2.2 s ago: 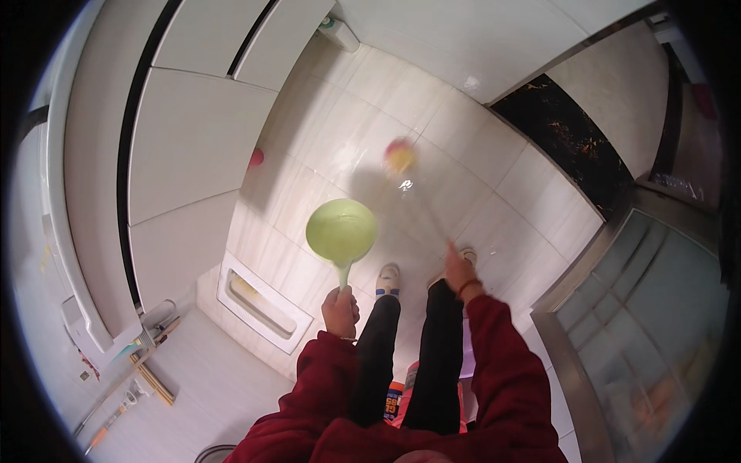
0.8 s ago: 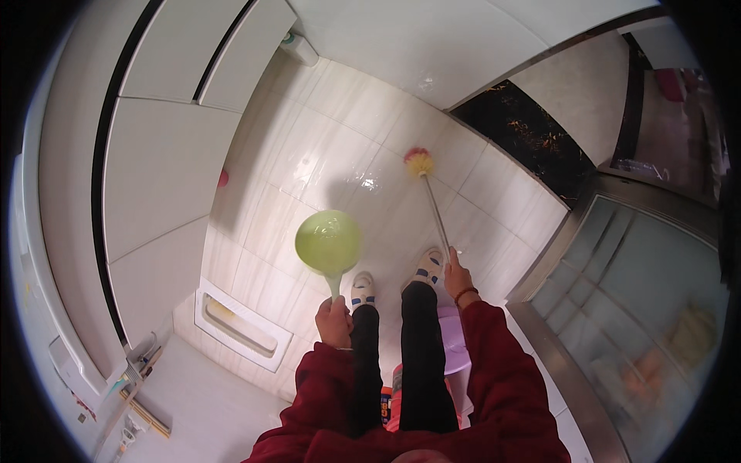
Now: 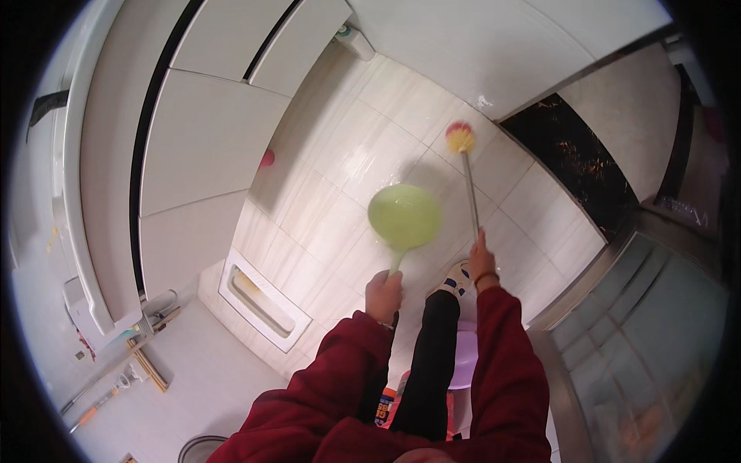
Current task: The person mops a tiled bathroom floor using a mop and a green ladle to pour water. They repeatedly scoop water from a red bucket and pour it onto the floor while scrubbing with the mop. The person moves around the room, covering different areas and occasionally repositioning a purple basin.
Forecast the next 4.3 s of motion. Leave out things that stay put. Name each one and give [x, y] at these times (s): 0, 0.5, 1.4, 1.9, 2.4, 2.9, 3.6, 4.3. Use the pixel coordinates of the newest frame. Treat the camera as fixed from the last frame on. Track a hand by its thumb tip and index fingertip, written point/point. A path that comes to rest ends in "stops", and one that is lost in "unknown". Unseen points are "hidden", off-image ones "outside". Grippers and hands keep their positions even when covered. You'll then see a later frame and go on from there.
green plastic ladle: [404, 220] [327, 247] [304, 294] [291, 305] [315, 320] [344, 359] [355, 370] [351, 357]
long-handled brush mop with yellow and red head: [472, 203] [439, 179] [416, 203] [414, 183] [370, 209] [365, 185] [375, 240] [355, 260]
left hand: [398, 274]/[400, 280] [341, 288]/[344, 294] [326, 326]/[333, 329] [316, 330]/[324, 334] [345, 338]/[354, 340] [371, 363]/[378, 363] [379, 374]/[385, 371] [377, 363]/[383, 364]
right hand: [468, 253]/[475, 237] [446, 224]/[450, 204] [448, 240]/[443, 222] [448, 211]/[447, 196] [401, 220]/[393, 208] [371, 189]/[364, 178] [402, 238]/[386, 229] [379, 253]/[364, 247]

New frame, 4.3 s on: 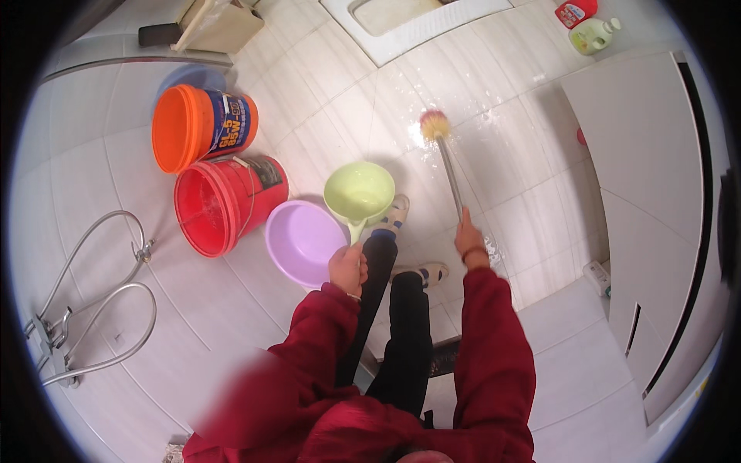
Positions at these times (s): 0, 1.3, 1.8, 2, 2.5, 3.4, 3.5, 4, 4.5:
green plastic ladle: [359, 197] [388, 184] [393, 175] [394, 176] [361, 152] [347, 135] [354, 115] [339, 62] [335, 85]
long-handled brush mop with yellow and red head: [455, 194] [463, 308] [460, 326] [444, 317] [454, 285] [483, 164] [444, 120] [460, 132] [450, 133]
left hand: [357, 245]/[357, 255] [372, 231]/[372, 239] [376, 226]/[375, 235] [377, 224]/[375, 232] [353, 203]/[351, 215] [345, 160]/[343, 173] [350, 140]/[348, 153] [360, 93]/[354, 103] [340, 121]/[347, 128]
right hand: [458, 233]/[466, 214] [448, 327]/[462, 316] [450, 338]/[456, 330] [429, 325]/[433, 319] [446, 289]/[445, 283] [463, 170]/[471, 169] [435, 136]/[444, 128] [462, 159]/[473, 142] [463, 166]/[466, 146]

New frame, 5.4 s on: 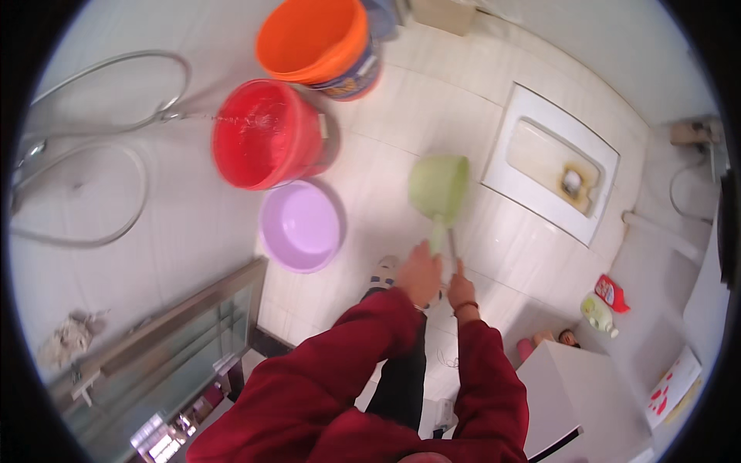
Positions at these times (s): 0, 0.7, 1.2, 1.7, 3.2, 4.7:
green plastic ladle: [439, 191] [436, 191] [390, 237] [386, 246] [397, 242] [420, 246]
long-handled brush mop with yellow and red head: [453, 251] [481, 236] [473, 249] [510, 214] [417, 265] [441, 242]
purple plastic basin: [301, 226] [301, 226] [301, 226] [301, 226] [301, 226] [389, 140]
left hand: [435, 258]/[426, 248] [420, 243]/[421, 247] [395, 290]/[394, 296] [395, 298]/[395, 302] [416, 290]/[420, 285] [437, 293]/[437, 290]
right hand: [455, 275]/[463, 256] [481, 253]/[486, 235] [479, 268]/[482, 253] [506, 227]/[510, 219] [373, 192]/[380, 177] [433, 139]/[442, 126]

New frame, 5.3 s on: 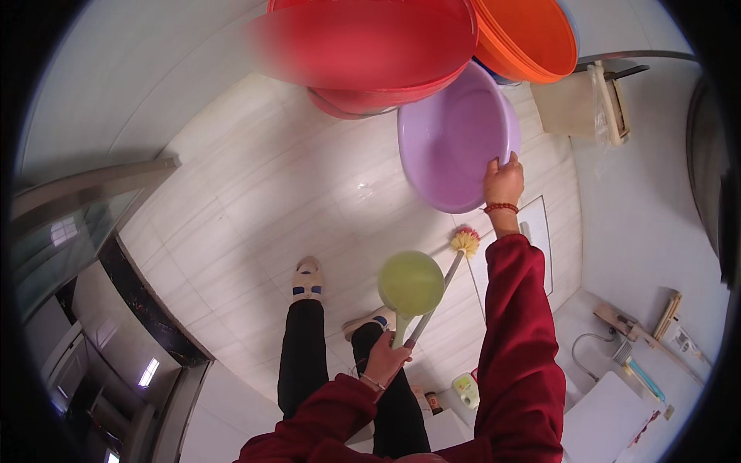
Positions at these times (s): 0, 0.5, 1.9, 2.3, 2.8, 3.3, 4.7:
green plastic ladle: [410, 286] [408, 284] [398, 282] [425, 283] [365, 45] [353, 30] [233, 159]
long-handled brush mop with yellow and red head: [434, 303] [432, 304] [433, 293] [434, 313] [436, 320] [435, 314] [341, 210]
purple plastic basin: [459, 137] [476, 148] [490, 162] stops
left hand: [412, 346]/[405, 341] [410, 347]/[405, 341] [411, 345]/[404, 339] [422, 356]/[416, 345] [319, 183]/[299, 170] [375, 64]/[365, 69] [230, 292]/[238, 275]
right hand: [494, 159]/[510, 154] [531, 172]/[535, 172] [440, 308]/[435, 311] [433, 319]/[421, 315] [420, 352]/[420, 353] [415, 359]/[416, 361] [363, 252]/[358, 222]

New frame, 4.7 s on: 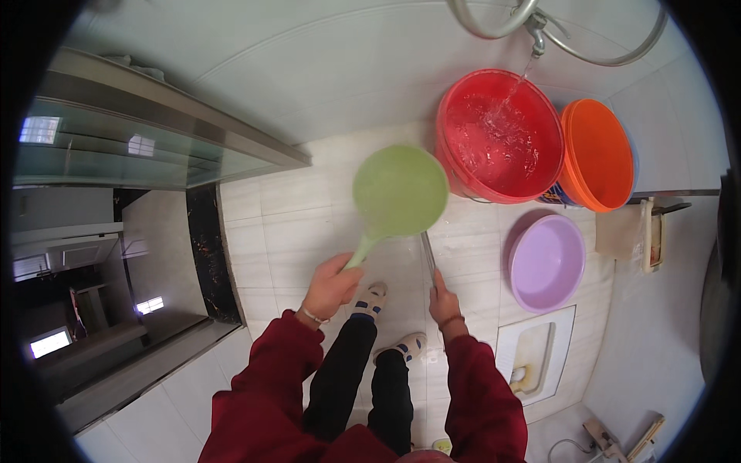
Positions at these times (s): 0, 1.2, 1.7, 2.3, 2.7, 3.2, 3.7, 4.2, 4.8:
green plastic ladle: [399, 194] [378, 160] [367, 216] [371, 232] [369, 236] [360, 232] [344, 221] [327, 213] [324, 219]
long-handled brush mop with yellow and red head: [430, 257] [421, 218] [430, 217] [449, 269] [459, 275] [429, 219] [394, 197] [353, 177] [376, 196]
left hand: [358, 270]/[365, 263] [374, 202]/[374, 206] [357, 275]/[361, 273] [362, 291]/[366, 290] [366, 290]/[371, 289] [361, 286]/[365, 287] [344, 278]/[348, 277] [333, 273]/[335, 275] [328, 278]/[329, 282]
right hand: [432, 292]/[437, 270] [422, 244]/[433, 227] [428, 253]/[437, 237] [447, 308]/[456, 289] [459, 322]/[469, 303] [437, 257]/[445, 236] [403, 240]/[407, 218] [390, 230]/[385, 211] [403, 229]/[392, 208]

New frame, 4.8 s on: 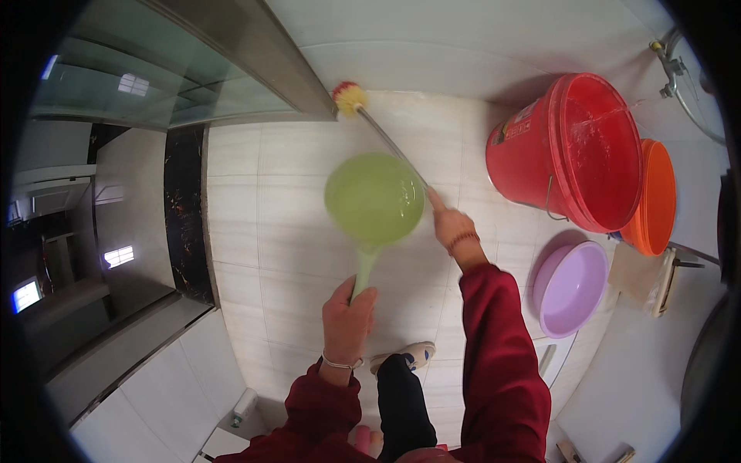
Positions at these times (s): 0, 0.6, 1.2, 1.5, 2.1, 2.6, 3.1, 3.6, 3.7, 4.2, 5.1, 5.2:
green plastic ladle: [374, 203] [368, 161] [394, 170] [380, 161] [274, 202] [260, 206] [244, 224] [235, 234] [243, 231] [230, 240] [188, 266] [190, 253]
long-handled brush mop with yellow and red head: [419, 178] [482, 209] [466, 213] [443, 259] [425, 202] [418, 200] [379, 223] [348, 214] [395, 248] [272, 190] [257, 219] [267, 218]
left hand: [368, 292]/[370, 298] [373, 233]/[370, 244] [395, 234]/[396, 242] [374, 248]/[378, 259] [300, 279]/[307, 285] [286, 286]/[292, 282] [279, 294]/[285, 298] [276, 298]/[282, 304] [278, 297]/[283, 306] [264, 304]/[270, 309] [210, 302]/[215, 308] [208, 284]/[212, 289]
right hand: [446, 226]/[436, 197] [481, 265]/[487, 239] [468, 263]/[480, 240] [446, 308]/[458, 284] [432, 264]/[439, 236] [427, 262]/[433, 237] [407, 275]/[406, 248] [385, 260]/[381, 234] [424, 301]/[420, 275] [294, 218]/[287, 194] [287, 243]/[281, 222] [292, 244]/[286, 223]

